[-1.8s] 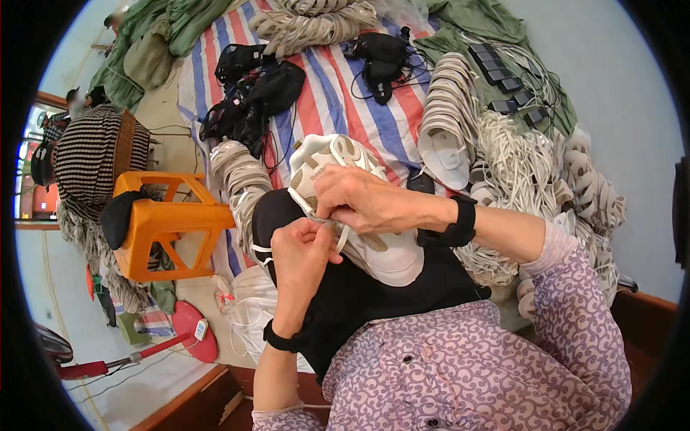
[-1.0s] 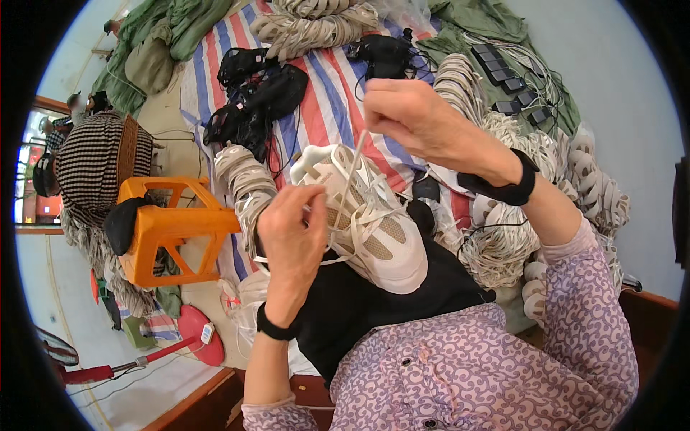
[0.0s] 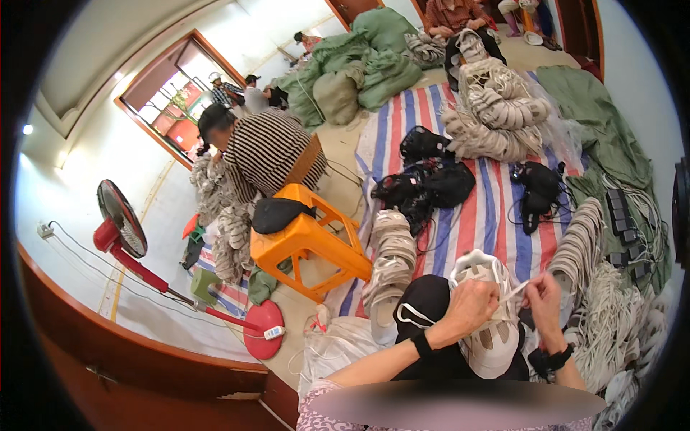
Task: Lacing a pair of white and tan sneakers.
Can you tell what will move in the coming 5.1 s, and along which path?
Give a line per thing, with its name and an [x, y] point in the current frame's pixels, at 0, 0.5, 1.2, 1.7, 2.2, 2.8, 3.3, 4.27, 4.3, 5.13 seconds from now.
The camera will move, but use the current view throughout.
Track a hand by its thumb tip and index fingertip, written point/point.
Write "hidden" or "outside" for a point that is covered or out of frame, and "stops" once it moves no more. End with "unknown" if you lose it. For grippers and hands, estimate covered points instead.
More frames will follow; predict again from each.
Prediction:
white flat shoelace: [500, 302] [485, 309] [480, 313] [487, 312] [487, 314] [485, 309] stops
left hand: [493, 295]/[492, 296] [345, 268]/[344, 271] [353, 283]/[351, 285] [273, 283]/[272, 285] [213, 299]/[210, 306] [462, 342]/[465, 330] [449, 329]/[451, 320] [468, 302]/[470, 296] [468, 302]/[469, 297] [446, 312]/[442, 315]
right hand: [529, 286]/[530, 289] [539, 293]/[540, 285] [497, 309]/[495, 302] [508, 298]/[505, 296] [505, 297]/[500, 289] [503, 296]/[505, 291] [516, 268]/[513, 266] [503, 304]/[501, 291] [502, 304]/[500, 291] [503, 286]/[503, 284]

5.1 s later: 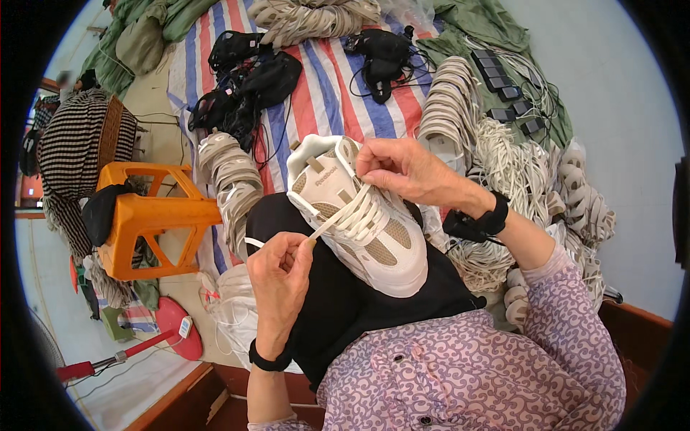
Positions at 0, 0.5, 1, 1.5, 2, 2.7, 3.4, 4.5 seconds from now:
left hand: [306, 241]/[303, 247] [234, 272]/[240, 284] [132, 351]/[134, 334] [143, 380]/[140, 374] [130, 355]/[131, 353] [323, 233]/[331, 243] [328, 233]/[334, 244] [321, 230]/[326, 238]
right hand: [369, 179]/[368, 176] [389, 186]/[391, 189] [455, 131]/[458, 134] [530, 109]/[524, 106] [563, 133]/[562, 120] [479, 153]/[477, 153] [406, 171]/[402, 169] [373, 176]/[368, 174]

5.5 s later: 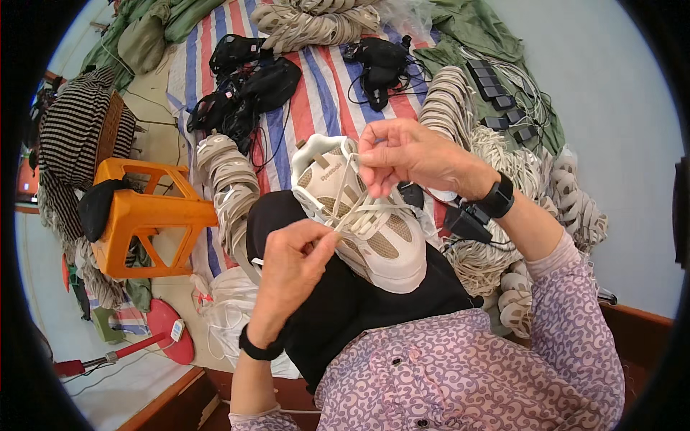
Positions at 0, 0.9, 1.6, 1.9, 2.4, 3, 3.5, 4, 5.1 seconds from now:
white flat shoelace: [361, 213] [365, 196] [370, 201] [370, 199] [361, 200] [361, 203] [363, 206] [363, 206] [358, 202]
left hand: [334, 237]/[332, 241] [337, 220]/[340, 204] [354, 190]/[357, 180] [353, 187]/[354, 182] [336, 190]/[338, 187] [252, 222]/[252, 219] [168, 312]/[169, 311] [161, 315]/[162, 314] [290, 228]/[293, 243]
right hand: [364, 153]/[368, 156] outside [376, 184]/[377, 187] [371, 182]/[374, 184] [374, 214]/[378, 197] [384, 188]/[382, 186] [379, 183]/[372, 180] [362, 172]/[350, 162] [353, 142]/[349, 142]

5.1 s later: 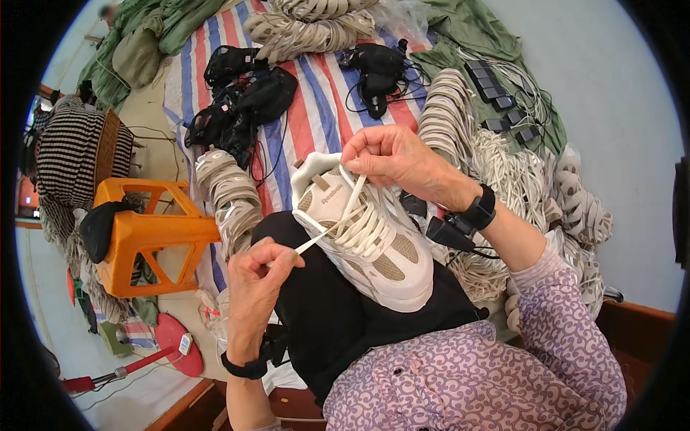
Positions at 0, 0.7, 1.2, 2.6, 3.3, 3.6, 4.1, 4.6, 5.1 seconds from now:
white and tan sneaker upper: [363, 232] [362, 235] [363, 242] [375, 254] [379, 243] [379, 243] [366, 243] [359, 238] [356, 239]
white flat shoelace: [359, 226] [360, 227] [329, 217] [372, 243] [361, 216] [368, 229] [363, 232] [363, 229] [366, 227]
left hand: [291, 255]/[295, 268] [178, 242]/[199, 257] [120, 247]/[130, 253] [336, 228]/[325, 211] [353, 211]/[345, 205] [296, 197]/[303, 185] [123, 321]/[120, 298] [164, 336]/[161, 322] [179, 335]/[176, 322]
right hand: [351, 164]/[347, 164] [381, 183]/[375, 182] [365, 224]/[349, 214] [605, 43]/[580, 16] [592, 124]/[586, 115] [518, 138]/[512, 136] [379, 201]/[375, 197] [377, 202]/[371, 198] [369, 209]/[360, 205]

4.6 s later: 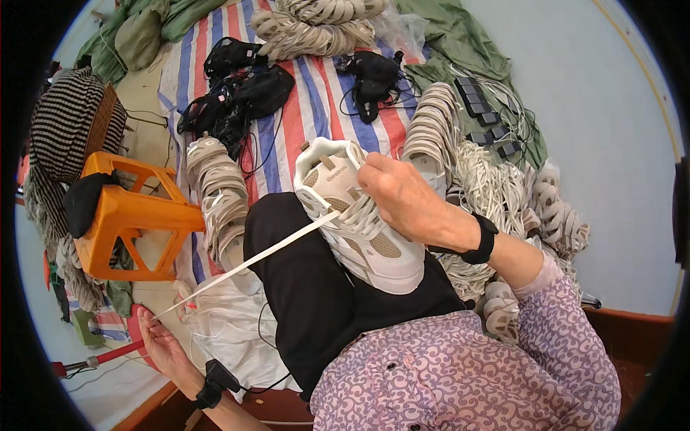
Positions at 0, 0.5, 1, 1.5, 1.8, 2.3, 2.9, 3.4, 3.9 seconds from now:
white flat shoelace: [357, 217] [359, 215] [355, 217] [330, 219] [310, 228] [354, 212] [361, 210] [352, 212] [360, 217]
left hand: [140, 321]/[138, 307] [156, 322]/[153, 308] [149, 335]/[146, 323] [165, 310]/[165, 299] [252, 261]/[263, 254] [330, 232]/[352, 242] [294, 243]/[311, 248] [231, 306]/[239, 296] [200, 303]/[206, 276]
right hand: [376, 188]/[371, 183] [369, 192]/[360, 187] [358, 194]/[349, 188] [359, 220]/[349, 210] [342, 256]/[334, 242] [357, 288]/[349, 281] [377, 195]/[378, 199] [365, 195]/[362, 190] [373, 272]/[367, 263]

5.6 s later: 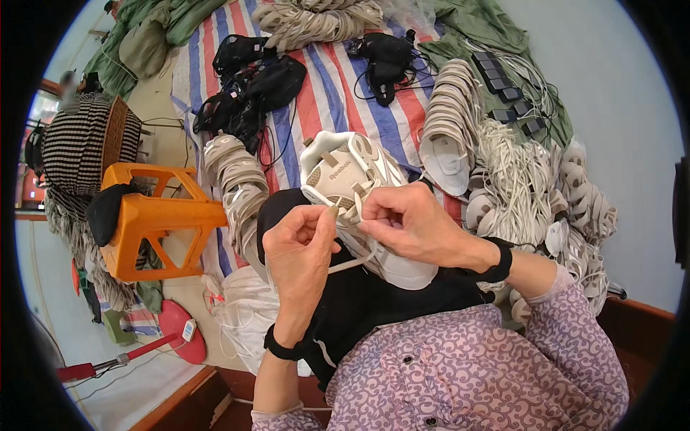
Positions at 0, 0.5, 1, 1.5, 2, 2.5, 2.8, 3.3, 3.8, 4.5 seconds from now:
white and tan sneaker upper: [367, 211] [364, 215] [355, 218] [352, 219] [352, 220] [357, 226] [355, 227] [361, 223] stops
white flat shoelace: [353, 218] [365, 218] [362, 217] [361, 216] [364, 216] [359, 214] [365, 228] [364, 211] [362, 207] [367, 215]
left hand: [331, 212]/[334, 214] [340, 211]/[335, 213] [336, 209]/[331, 214] [338, 201]/[331, 207] [343, 194]/[339, 200] [328, 218]/[344, 219] [352, 230]/[339, 223] [314, 216]/[311, 209] [122, 287]/[117, 284] [345, 216]/[337, 201]
right hand: [366, 225]/[376, 223] [380, 232]/[385, 232] [377, 235]/[382, 234] [373, 235]/[380, 234] [381, 232]/[382, 228] [368, 197]/[361, 186] [365, 207]/[358, 196] [382, 191]/[372, 179] [522, 85]/[515, 77] [373, 190]/[362, 179]

